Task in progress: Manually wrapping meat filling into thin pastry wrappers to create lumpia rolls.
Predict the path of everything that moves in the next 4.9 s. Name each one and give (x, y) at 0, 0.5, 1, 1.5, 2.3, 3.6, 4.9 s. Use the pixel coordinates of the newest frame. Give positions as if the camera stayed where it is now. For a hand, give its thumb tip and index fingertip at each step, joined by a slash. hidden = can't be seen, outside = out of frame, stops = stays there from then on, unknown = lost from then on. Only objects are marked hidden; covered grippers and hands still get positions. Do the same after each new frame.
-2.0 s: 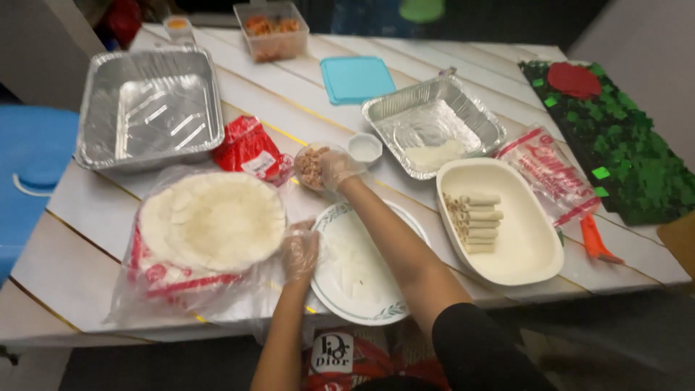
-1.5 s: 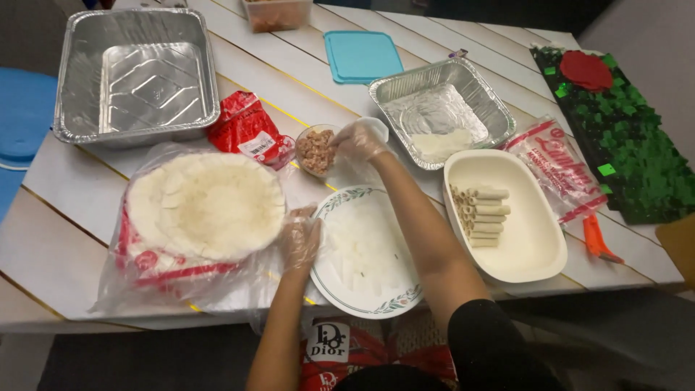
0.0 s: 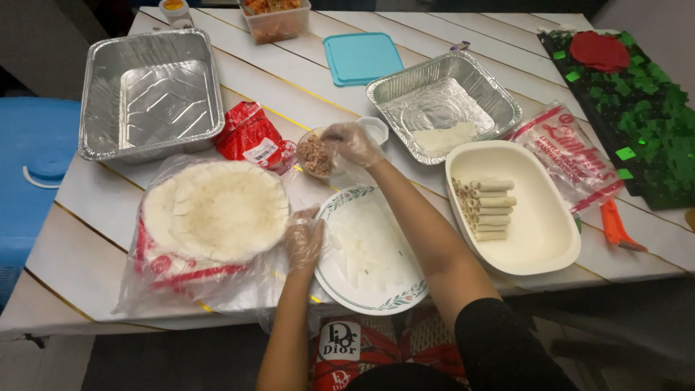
small portion of meat filling: hidden hidden hidden hidden (401, 211) (386, 260) (395, 264)
left hand: (322, 219)/(319, 207) (322, 219)/(319, 208) (323, 220)/(319, 208) (322, 220)/(318, 209) (328, 218)/(313, 216) (382, 261)/(375, 258) (380, 263)/(375, 253)
right hand: (323, 147)/(319, 142) (324, 150)/(323, 142) (326, 149)/(321, 140) (335, 164)/(334, 164) (395, 209)/(396, 204) (388, 273)/(386, 265) (404, 263)/(398, 260)

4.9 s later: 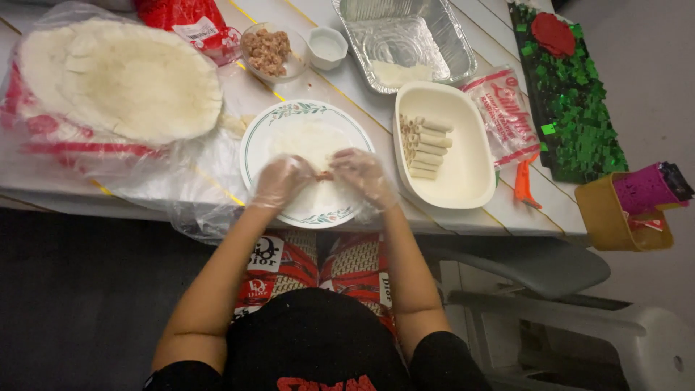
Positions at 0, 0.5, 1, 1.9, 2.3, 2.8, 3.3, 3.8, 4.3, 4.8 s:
left hand: (311, 179)/(307, 169) (321, 178)/(316, 164) (310, 176)/(296, 163) (353, 198)/(354, 190) (358, 216)/(355, 208) (308, 176)/(297, 168) (316, 177)/(311, 171) (320, 178)/(311, 172) (322, 175)/(317, 166) (318, 175)/(301, 177)
right hand: (333, 171)/(327, 168) (324, 173)/(324, 162) (331, 174)/(328, 167) (340, 143)/(350, 124) (330, 155)/(330, 152) (315, 180)/(310, 172) (324, 178)/(317, 170) (323, 180)/(320, 171) (321, 182)/(321, 151) (321, 178)/(321, 171)

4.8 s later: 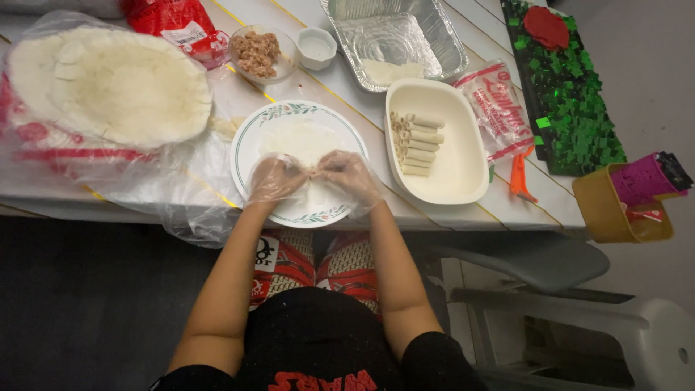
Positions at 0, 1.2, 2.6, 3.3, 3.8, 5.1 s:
left hand: (310, 174)/(295, 177) (294, 170)/(292, 168) (312, 179)/(299, 172) (312, 177)/(304, 171) (361, 203)/(359, 189) (323, 192)/(315, 185)
right hand: (312, 177)/(312, 170) (306, 176)/(309, 166) (306, 176)/(308, 166) (312, 174)/(312, 165) (325, 154)/(338, 131) (328, 158)/(338, 156)

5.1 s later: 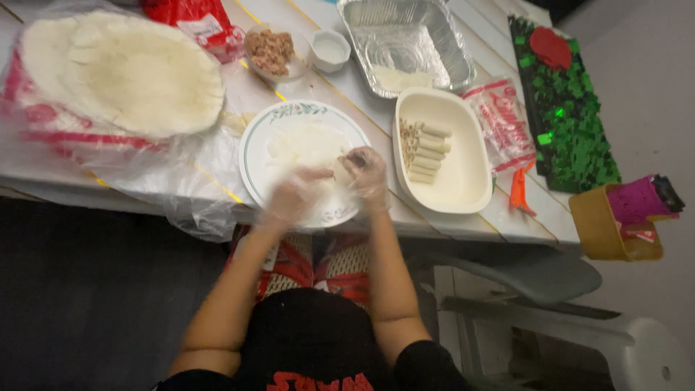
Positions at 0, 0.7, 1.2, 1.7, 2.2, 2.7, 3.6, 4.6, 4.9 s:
left hand: (330, 193)/(322, 185) (314, 180)/(303, 172) (300, 178)/(291, 168) (311, 174)/(305, 167) (302, 176)/(297, 170) (311, 174)/(307, 168) (317, 180)/(309, 172) (317, 173)/(308, 162) (312, 179)/(304, 167)
right hand: (337, 159)/(346, 158) (311, 184)/(312, 174) (326, 176)/(329, 164) (315, 176)/(316, 168) (320, 175)/(323, 166) (319, 176)/(320, 171) (315, 178)/(311, 171) (323, 177)/(323, 166) (319, 181)/(312, 176)

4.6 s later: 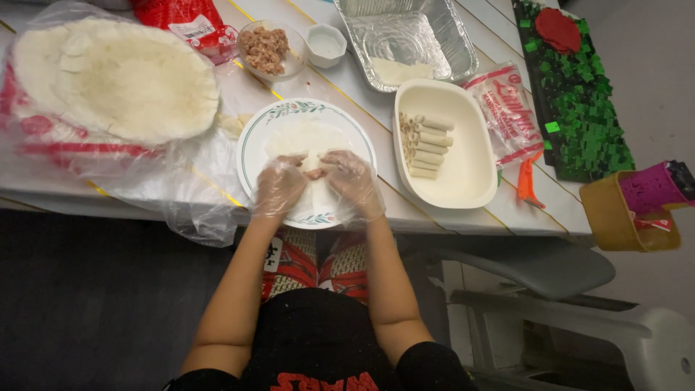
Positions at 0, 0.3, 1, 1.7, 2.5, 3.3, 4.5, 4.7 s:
left hand: (315, 173)/(306, 162) (311, 179)/(303, 167) (317, 181)/(310, 174) (316, 174)/(307, 173) (231, 153)/(224, 146) (281, 176)/(293, 166) (281, 142)/(295, 128) (282, 142)/(295, 129)
right hand: (319, 177)/(320, 167) (316, 181)/(309, 177) (320, 174)/(319, 167) (312, 182)/(309, 172) (280, 187)/(288, 184) (319, 163)/(318, 150) (300, 180)/(301, 171) (300, 179)/(301, 171)

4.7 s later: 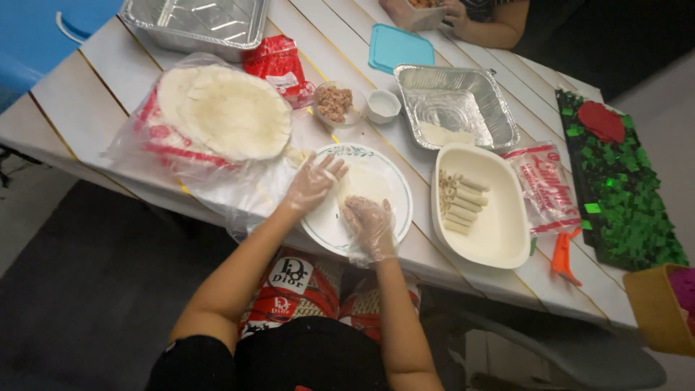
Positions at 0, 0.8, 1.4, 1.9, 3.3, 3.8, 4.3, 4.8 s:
left hand: (333, 179)/(346, 171) (329, 211)/(341, 200) (324, 193)/(341, 185) (322, 152)/(337, 152) (364, 175)/(355, 166) (339, 172)/(339, 174) (344, 180)/(363, 175) (329, 191)/(354, 177)
right hand: (345, 211)/(347, 205) (347, 217)/(348, 211) (347, 215)/(350, 203) (368, 230)/(363, 201) (371, 212)/(379, 198) (351, 229)/(360, 207) (348, 227)/(355, 204) (368, 225)/(366, 200)

